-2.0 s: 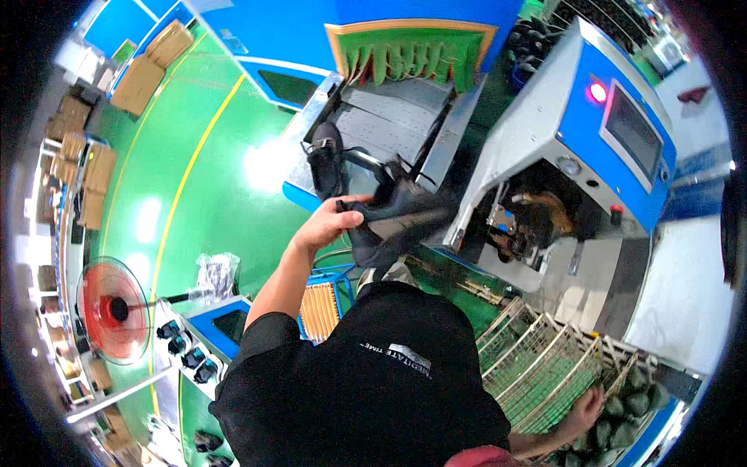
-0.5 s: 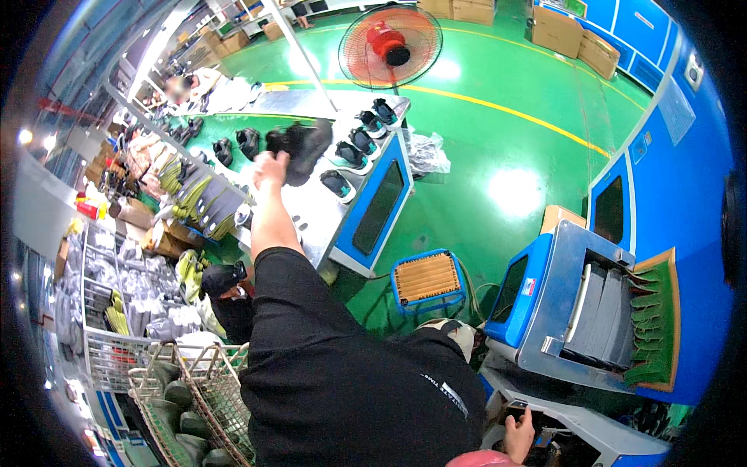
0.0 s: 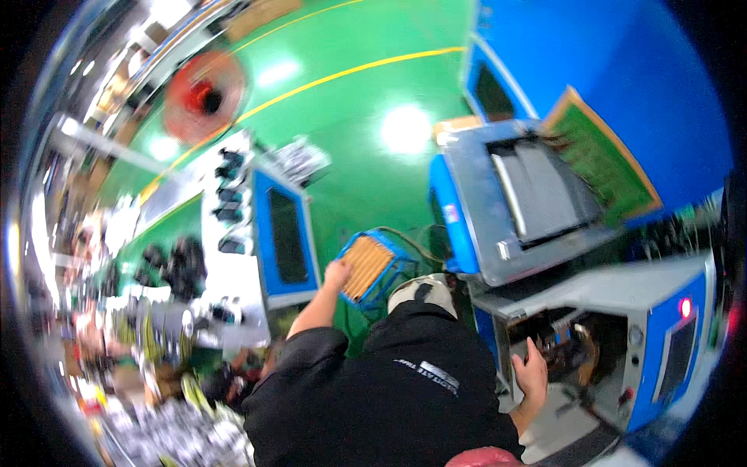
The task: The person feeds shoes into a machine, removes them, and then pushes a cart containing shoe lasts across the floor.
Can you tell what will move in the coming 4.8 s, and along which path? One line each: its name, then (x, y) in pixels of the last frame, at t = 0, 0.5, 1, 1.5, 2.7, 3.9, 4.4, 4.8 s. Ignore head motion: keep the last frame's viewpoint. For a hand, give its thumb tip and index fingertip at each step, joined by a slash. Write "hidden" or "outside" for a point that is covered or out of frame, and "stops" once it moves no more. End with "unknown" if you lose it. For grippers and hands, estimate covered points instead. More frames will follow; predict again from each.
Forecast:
blue stool with slatted wooden seat: (371, 269) (371, 269) (364, 266) (367, 265) (362, 246) stops
left hand: (349, 264)/(345, 269) (413, 248)/(407, 251) (363, 294)/(356, 298) (356, 295)/(351, 298) (364, 305)/(362, 311) (340, 208)/(339, 217) (331, 154)/(332, 161) (314, 115)/(317, 123)
right hand: (514, 359)/(529, 339) (496, 375)/(513, 364) (488, 346)/(489, 344) (481, 315)/(479, 317) (489, 210)/(483, 228) (436, 133)/(442, 136) (404, 108)/(406, 113) (376, 76)/(375, 78)

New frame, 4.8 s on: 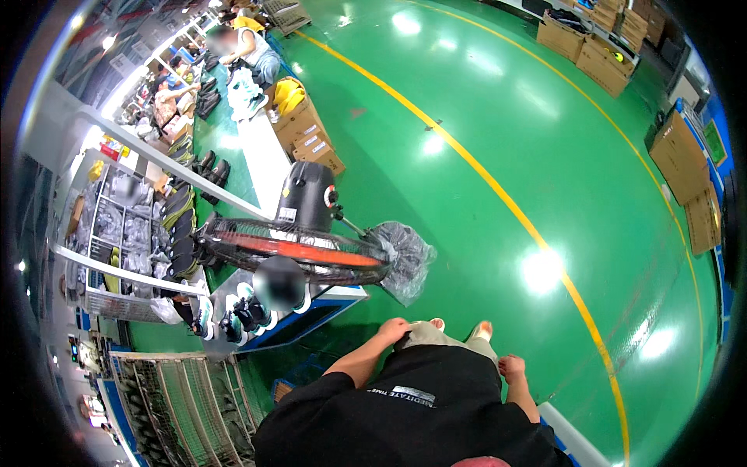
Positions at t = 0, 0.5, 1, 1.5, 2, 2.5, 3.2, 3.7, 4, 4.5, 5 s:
left hand: (408, 326)/(405, 327) (430, 324)/(426, 329) (451, 327)/(446, 334) (467, 172)/(465, 179) (467, 188)/(463, 195) (463, 185)/(467, 194) (391, 119)/(394, 126) (418, 138)/(423, 141) (407, 118)/(411, 125) (315, 27)/(313, 30) outside
right hand: (500, 358)/(500, 355) (551, 298)/(550, 298) (546, 285)/(547, 286) (567, 226)/(571, 229) (538, 156)/(542, 159) (504, 115)/(507, 115) (441, 88)/(444, 89) (403, 88)/(405, 88) (390, 78)/(392, 79) (411, 86)/(412, 87) (397, 88)/(398, 88)

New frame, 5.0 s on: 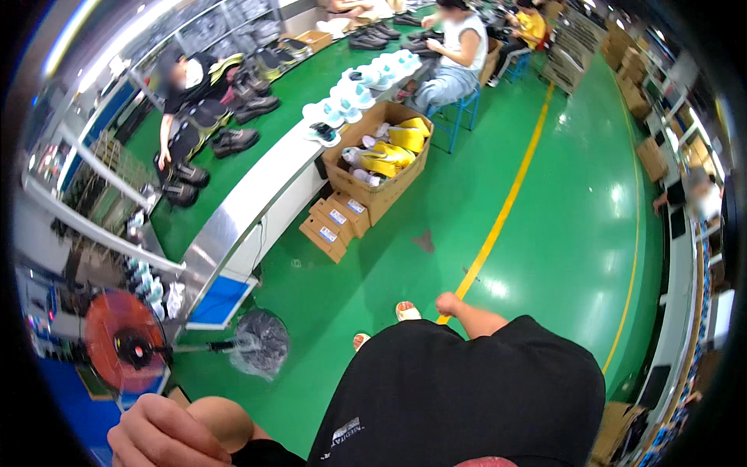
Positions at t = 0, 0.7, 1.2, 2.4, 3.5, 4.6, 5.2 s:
right hand: (440, 312)/(443, 311) (399, 287)/(402, 289) (334, 330)/(328, 325) (376, 308)/(375, 309) (376, 321)/(375, 320) (449, 267)/(445, 269) (440, 270)/(441, 272)

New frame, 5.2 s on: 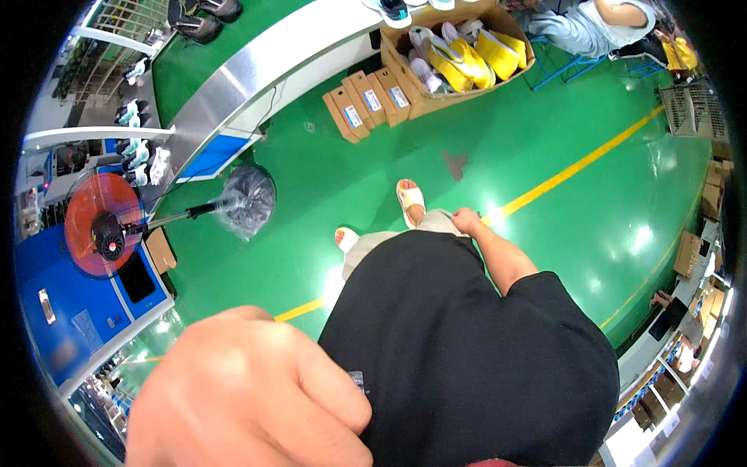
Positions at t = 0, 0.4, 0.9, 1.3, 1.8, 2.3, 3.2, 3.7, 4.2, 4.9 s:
left hand: outside outside outside outside outside outside (303, 291)/(304, 295) (320, 301)/(322, 301) (273, 273)/(276, 272) (273, 312)/(277, 314)
right hand: (451, 219)/(452, 219) (430, 211)/(431, 206) (435, 221)/(436, 221) (441, 221)/(441, 219) (442, 224)/(442, 225) (440, 224)/(442, 225) (417, 223)/(420, 221) (339, 240)/(341, 234) (400, 231)/(404, 231) (297, 204)/(299, 202)

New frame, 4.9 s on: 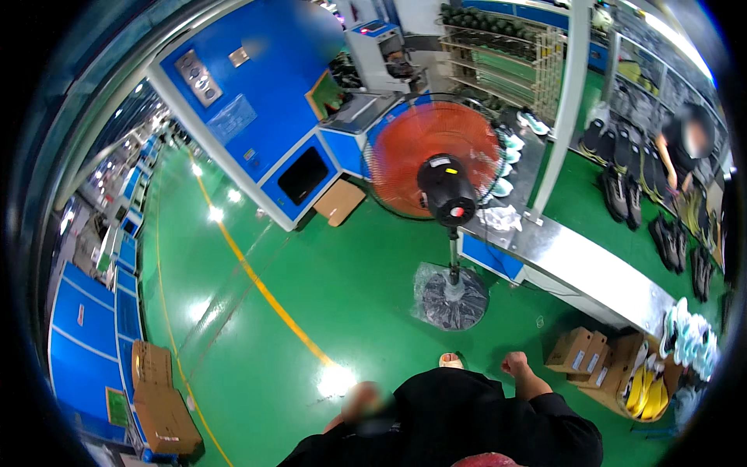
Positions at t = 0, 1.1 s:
left hand: (383, 391)/(381, 394) (298, 358)/(302, 360)
right hand: (504, 368)/(506, 369) (343, 327)/(347, 324)

